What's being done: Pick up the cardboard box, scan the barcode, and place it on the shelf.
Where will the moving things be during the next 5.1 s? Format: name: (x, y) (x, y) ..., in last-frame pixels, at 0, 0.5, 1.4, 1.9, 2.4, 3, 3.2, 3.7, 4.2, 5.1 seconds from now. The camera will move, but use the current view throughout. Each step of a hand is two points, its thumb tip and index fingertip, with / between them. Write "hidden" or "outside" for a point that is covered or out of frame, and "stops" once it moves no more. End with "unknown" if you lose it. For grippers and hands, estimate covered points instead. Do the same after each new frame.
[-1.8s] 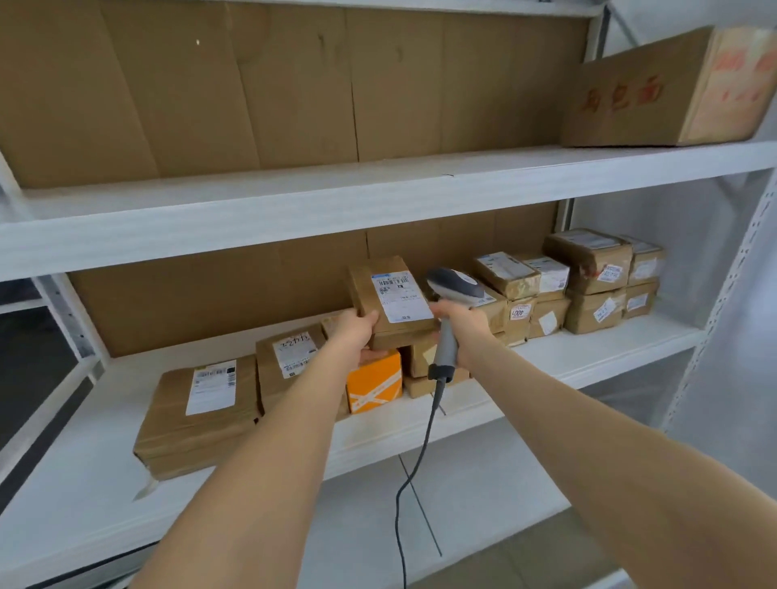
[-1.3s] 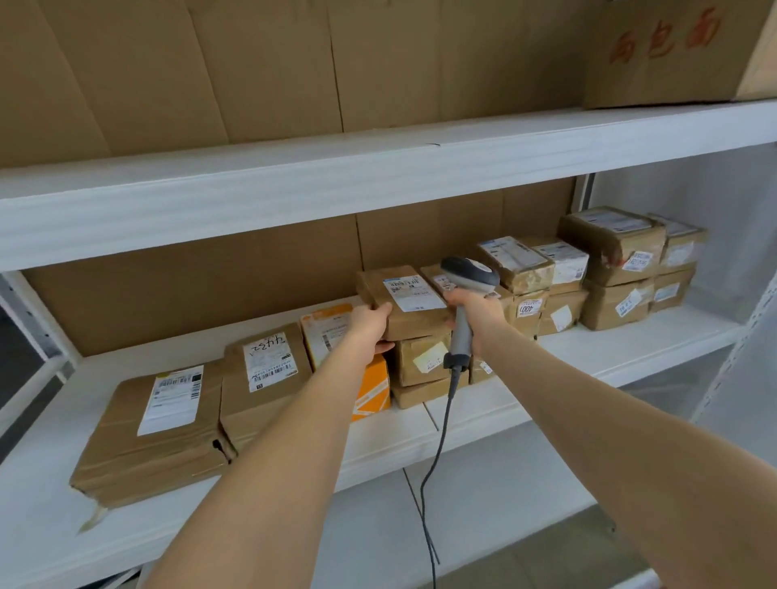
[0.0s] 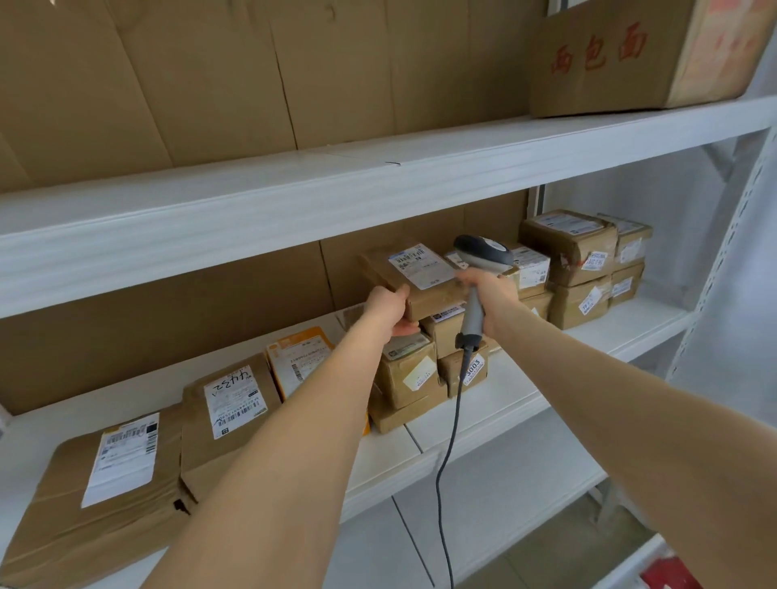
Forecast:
gray corded barcode scanner: (478, 278) (498, 286) (646, 386) outside outside outside outside outside outside outside
flat brown box with white label: (413, 279) (432, 288) stops
left hand: (408, 288)/(403, 298) (433, 291)/(422, 304) (560, 348)/(548, 334) outside outside outside outside outside outside outside/(739, 481)
right hand: (455, 276)/(475, 281) (477, 281)/(495, 286) (612, 375)/(626, 377) outside outside outside outside outside outside outside

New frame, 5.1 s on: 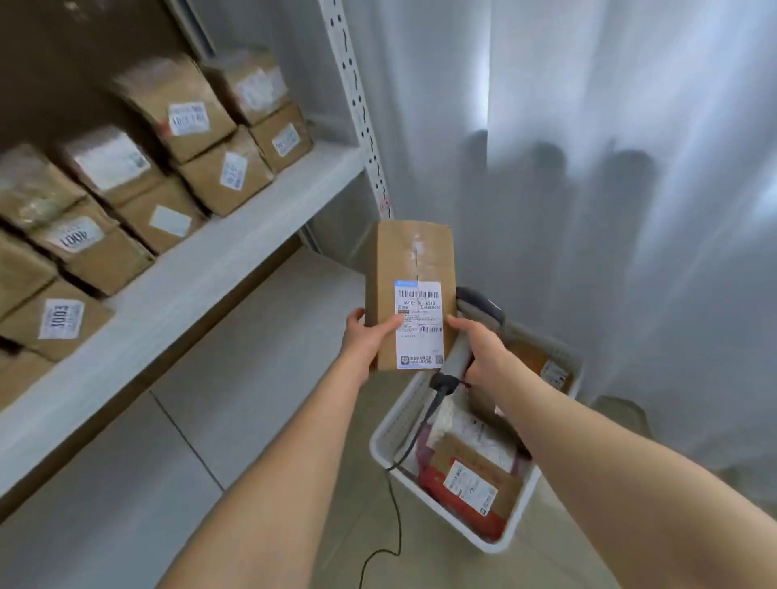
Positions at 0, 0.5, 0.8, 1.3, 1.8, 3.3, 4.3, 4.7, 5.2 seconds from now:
gray corded barcode scanner: (469, 328) (481, 277) (429, 321) (269, 389) outside outside outside outside outside
brown box with blue-and-white label: (413, 295) (374, 235) (309, 273) (166, 331) outside outside outside outside outside
left hand: (403, 317)/(374, 312) (363, 300)/(315, 272) (305, 344)/(265, 316) (173, 401)/(147, 373) outside outside outside outside outside
right hand: (438, 324)/(440, 328) (442, 278)/(449, 271) (382, 336)/(385, 333) (215, 417)/(222, 408) outside outside outside outside outside

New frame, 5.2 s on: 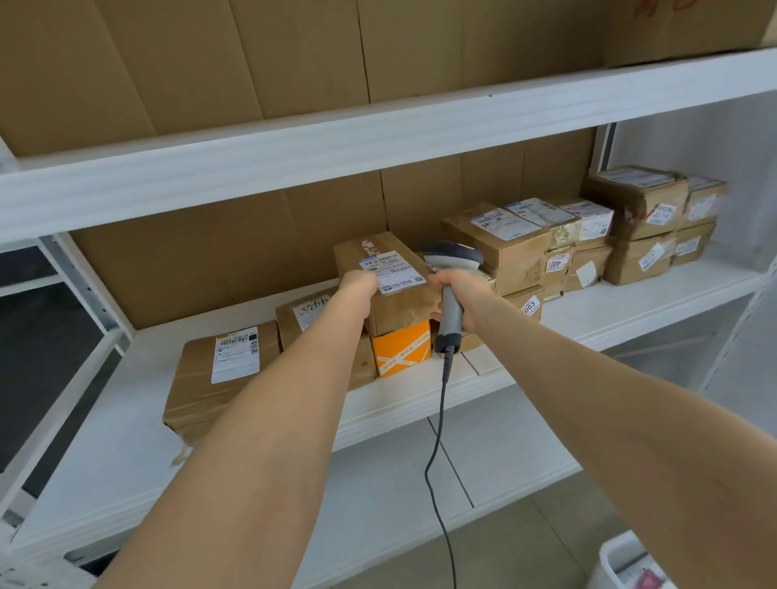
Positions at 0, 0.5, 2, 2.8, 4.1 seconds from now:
gray corded barcode scanner: (452, 284) (578, 297) outside outside outside
left hand: (374, 285)/(368, 288) (489, 250)/(477, 236) outside outside outside
right hand: (424, 279)/(442, 281) (547, 291)/(553, 295) outside outside outside

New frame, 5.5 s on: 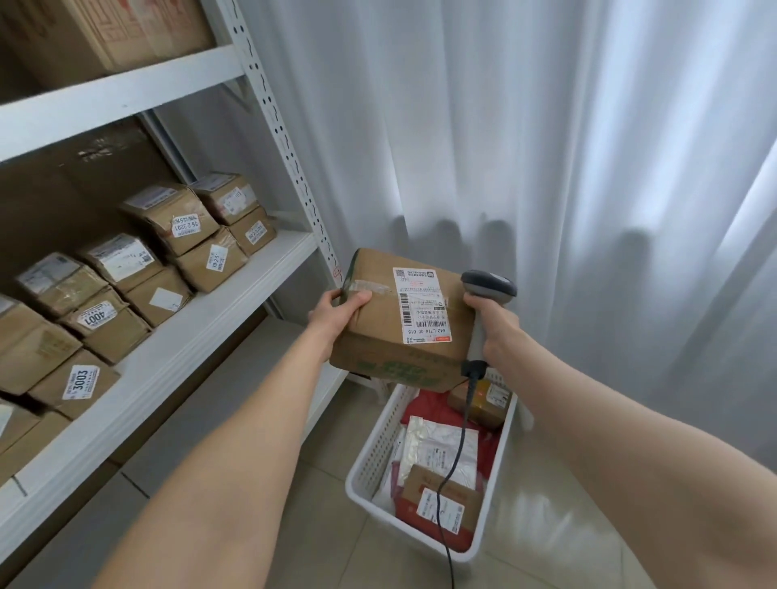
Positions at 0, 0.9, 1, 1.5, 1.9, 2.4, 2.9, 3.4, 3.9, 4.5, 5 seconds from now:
gray corded barcode scanner: (483, 311) (419, 347) (407, 350) (379, 359) (356, 363) (302, 351) (238, 356) (50, 474) outside outside outside
large brown and green box: (407, 318) (349, 356) (341, 361) (303, 372) (279, 377) (211, 378) (125, 407) outside outside hidden hidden
left hand: (374, 285)/(346, 289) (304, 334)/(277, 342) (293, 338)/(271, 345) (248, 349)/(242, 353) (224, 354)/(223, 360) (135, 348)/(141, 366) (28, 397)/(35, 422) outside unknown
right hand: (458, 295)/(474, 304) (397, 355)/(397, 351) (383, 359)/(387, 353) (356, 367)/(360, 360) (333, 372)/(338, 367) (269, 351)/(292, 346) (200, 359)/(233, 349) outside/(50, 470) outside unknown

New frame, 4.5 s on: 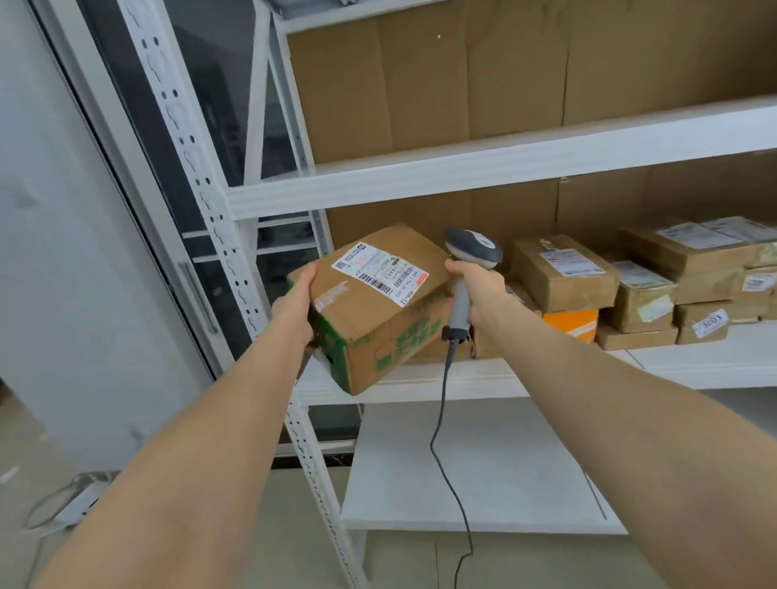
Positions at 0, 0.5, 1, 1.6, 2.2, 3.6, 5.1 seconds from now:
gray corded barcode scanner: (467, 272) (430, 273) (431, 286) (433, 297) (561, 325) outside outside
large brown and green box: (376, 304) (344, 282) (353, 298) (345, 310) (345, 310) hidden hidden
left hand: (319, 256)/(314, 292) (293, 263)/(286, 296) (315, 287)/(309, 318) (329, 298)/(301, 295) (500, 295)/(483, 294) outside outside
right hand: (440, 264)/(455, 269) (408, 261)/(428, 272) (409, 276)/(426, 288) (411, 287)/(429, 297) (532, 305)/(553, 323) outside outside

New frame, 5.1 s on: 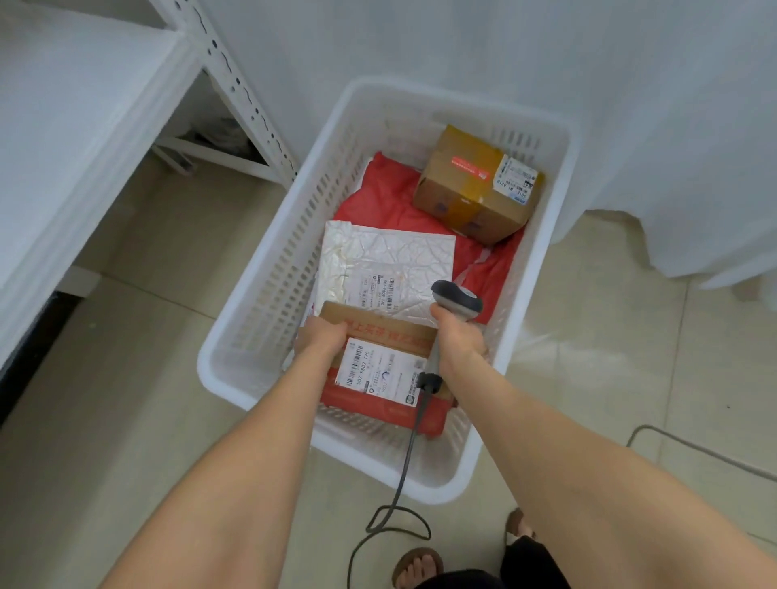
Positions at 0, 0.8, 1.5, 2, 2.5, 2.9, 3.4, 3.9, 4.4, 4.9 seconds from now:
gray corded barcode scanner: (448, 322) outside hidden hidden hidden hidden hidden hidden hidden hidden
brown box with red stripe: (382, 368) (92, 10) hidden hidden hidden hidden hidden hidden hidden hidden
right hand: (433, 298)/(452, 322) outside unknown

